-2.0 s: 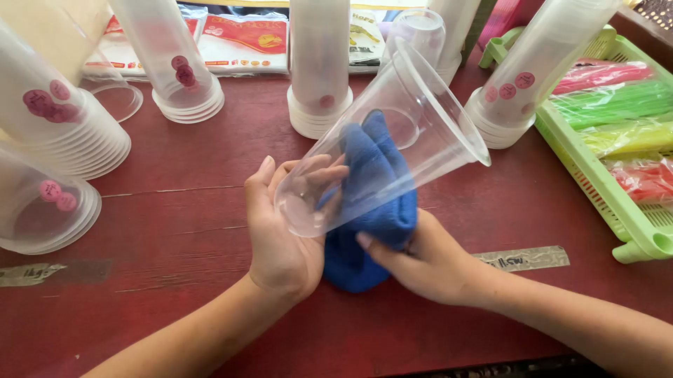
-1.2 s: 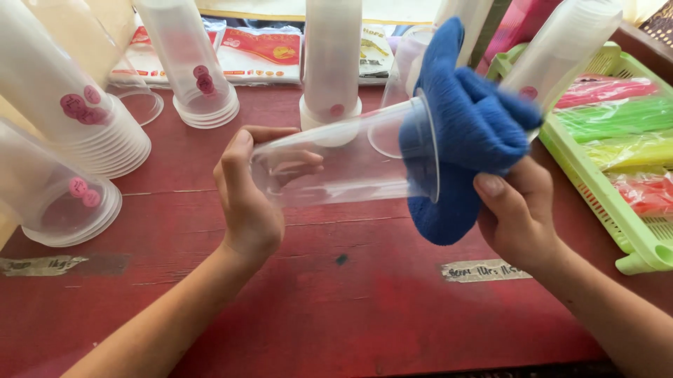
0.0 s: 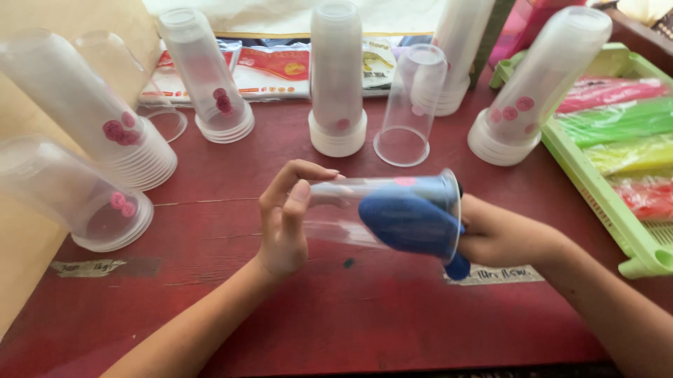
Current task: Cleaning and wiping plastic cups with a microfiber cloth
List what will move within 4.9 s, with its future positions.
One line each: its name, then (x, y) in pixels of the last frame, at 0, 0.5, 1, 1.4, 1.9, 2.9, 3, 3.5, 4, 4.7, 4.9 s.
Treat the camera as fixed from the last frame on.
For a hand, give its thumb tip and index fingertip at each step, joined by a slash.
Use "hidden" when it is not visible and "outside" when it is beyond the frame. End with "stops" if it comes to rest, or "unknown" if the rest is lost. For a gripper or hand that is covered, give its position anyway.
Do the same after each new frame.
clear plastic cup: (379, 214) (396, 231) (418, 246) (427, 233) (421, 225) (401, 264) (397, 265) (410, 262) (386, 235) (373, 203) (365, 201)
blue microfiber cloth: (414, 220) (410, 241) (390, 272) (397, 247) (385, 246) (388, 272) (385, 274) (388, 271) (395, 250) (407, 228) (395, 223)
left hand: (300, 183)/(332, 176) (326, 203)/(351, 194) (355, 232)/(376, 212) (376, 194)/(386, 178) (378, 204)/(377, 187) (381, 313)/(398, 209) (379, 311)/(388, 220) (393, 308)/(366, 234) (375, 250)/(357, 192) (360, 236)/(347, 161) (371, 255)/(367, 170)
right hand: (437, 231)/(413, 241) (436, 263)/(402, 248) (438, 291)/(446, 300) (436, 302)/(433, 303) (446, 297)/(430, 290) (457, 325)/(428, 301) (459, 324)/(417, 298) (398, 293)/(389, 291) (417, 265)/(392, 259) (428, 244)/(424, 258) (401, 257)/(373, 226)

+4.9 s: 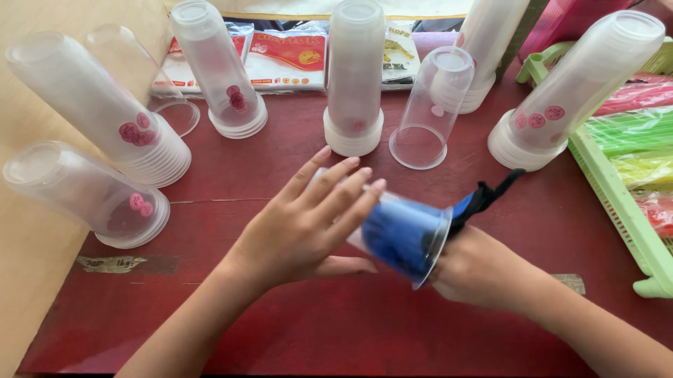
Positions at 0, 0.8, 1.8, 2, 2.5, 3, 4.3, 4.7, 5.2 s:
clear plastic cup: (379, 220) (355, 247) (352, 247) (349, 246) (351, 237) (349, 231) (340, 224) (320, 200) (347, 187)
blue microfiber cloth: (408, 236) (398, 264) (398, 260) (397, 261) (400, 255) (407, 254) (411, 259) (419, 236) (454, 190)
left hand: (384, 274)/(382, 190) (399, 290)/(401, 215) (397, 285)/(398, 222) (397, 302)/(392, 218) (396, 283)/(392, 208) (382, 252)/(383, 208) (365, 218)/(382, 231) (348, 189)/(367, 189) (377, 224)/(343, 157)
right hand: (412, 269)/(385, 239) (410, 270)/(396, 288) (416, 286)/(396, 290) (420, 287)/(397, 296) (418, 267)/(403, 284) (427, 265)/(426, 286) (434, 263)/(416, 257) (465, 221)/(420, 227) (447, 220)/(460, 179)

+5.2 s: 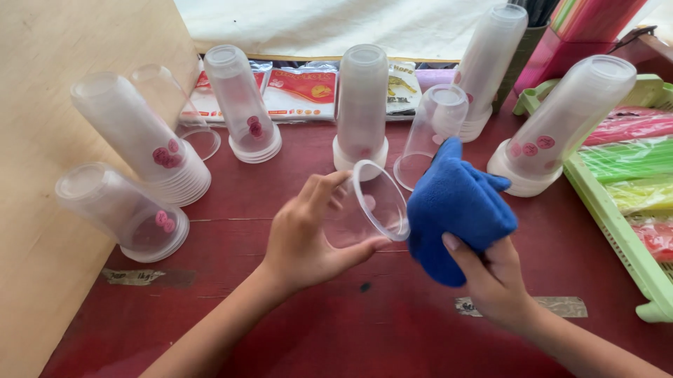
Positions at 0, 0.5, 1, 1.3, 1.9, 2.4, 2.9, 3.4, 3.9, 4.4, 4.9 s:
clear plastic cup: (355, 207) (366, 247) (370, 265) (357, 244) (353, 233) (372, 235) (376, 237) (381, 253) (381, 257) (379, 253) (380, 243)
blue microfiber cloth: (455, 213) (466, 219) (431, 223) (401, 264) (390, 297) (398, 266) (399, 250) (416, 227) (415, 217) (408, 213) (402, 203)
left hand: (383, 242)/(353, 180) (360, 217)/(384, 217) (344, 201)/(393, 232) (322, 192)/(370, 220) (312, 188)/(361, 208) (353, 197)/(389, 221) (352, 198)/(385, 223) (373, 212)/(409, 228) (370, 212)/(401, 224) (364, 212)/(389, 222) (359, 211)/(380, 218)
right hand: (450, 241)/(461, 203) (441, 263)/(419, 262) (441, 260)/(405, 250) (404, 297)/(378, 298) (412, 331)/(412, 333) (403, 322)/(417, 301) (405, 290)/(405, 279) (404, 272)/(392, 235) (399, 283)/(394, 239) (397, 285)/(388, 238) (398, 271)/(387, 229)

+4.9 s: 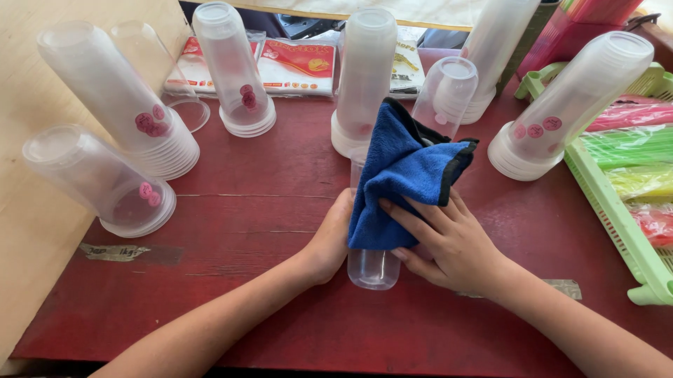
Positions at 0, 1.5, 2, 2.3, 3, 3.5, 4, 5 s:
clear plastic cup: (379, 220) (380, 180) (391, 192) (396, 200) (404, 210) (383, 184) (354, 159) (378, 184)
blue microfiber cloth: (404, 178) (431, 185) (441, 201) (431, 204) (432, 205) (413, 193) (398, 199) (408, 194)
left hand: (358, 187)/(377, 196) (363, 178)/(360, 158) (369, 188)/(381, 166) (377, 195)/(382, 165) (393, 214)/(386, 171) (377, 190)/(364, 157) (351, 162)/(340, 145) (372, 189)/(354, 159)
right hand: (397, 249)/(388, 205) (463, 191)/(455, 180) (476, 184)/(450, 189) (450, 198)/(437, 189) (434, 207)/(464, 168) (418, 228)/(418, 181) (404, 236)/(397, 206) (412, 229)/(397, 196)

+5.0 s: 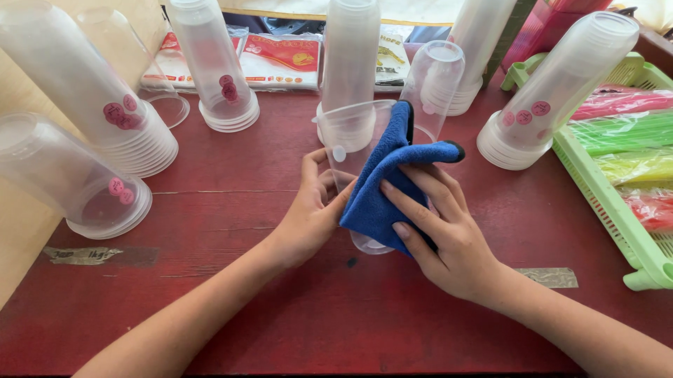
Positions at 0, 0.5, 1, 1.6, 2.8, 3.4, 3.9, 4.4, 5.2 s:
clear plastic cup: (365, 176) (379, 196) (375, 193) (354, 173) (365, 187) (358, 203) (363, 212) (375, 236) (409, 243)
blue microfiber cloth: (395, 183) (408, 196) (406, 196) (386, 201) (450, 168) (436, 188) (432, 212) (406, 240) (419, 243)
left hand: (358, 181)/(339, 152) (374, 214)/(352, 163) (371, 210)/(344, 138) (351, 176)/(326, 129) (380, 231)/(375, 146) (367, 241)/(377, 164) (366, 247)/(386, 179) (366, 264)/(402, 205) (377, 264)/(400, 193)
right hand: (401, 220)/(384, 185) (395, 228)/(396, 196) (399, 228)/(382, 199) (374, 258)/(368, 210) (508, 204)/(457, 171) (441, 218)/(449, 233) (439, 230)/(452, 248) (420, 259)/(386, 250) (427, 276)/(379, 246)

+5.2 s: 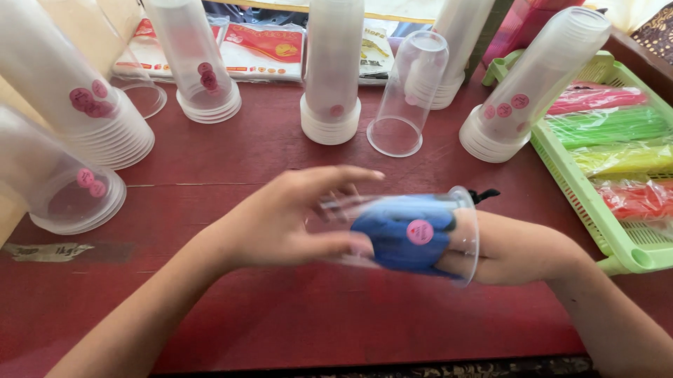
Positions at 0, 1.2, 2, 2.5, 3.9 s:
clear plastic cup: (394, 233) (383, 214) (378, 202) (346, 209) (322, 175)
blue microfiber cloth: (404, 233) (362, 211) (389, 205) (369, 213) (408, 192)
left hand: (363, 254)/(385, 184) (341, 154)/(351, 170) (324, 168)/(338, 155) (322, 153)/(328, 156) (277, 196)/(283, 130)
right hand: (412, 266)/(364, 237) (380, 244)/(392, 239) (394, 207)/(391, 215) (385, 235)/(402, 230) (422, 167)/(400, 175)

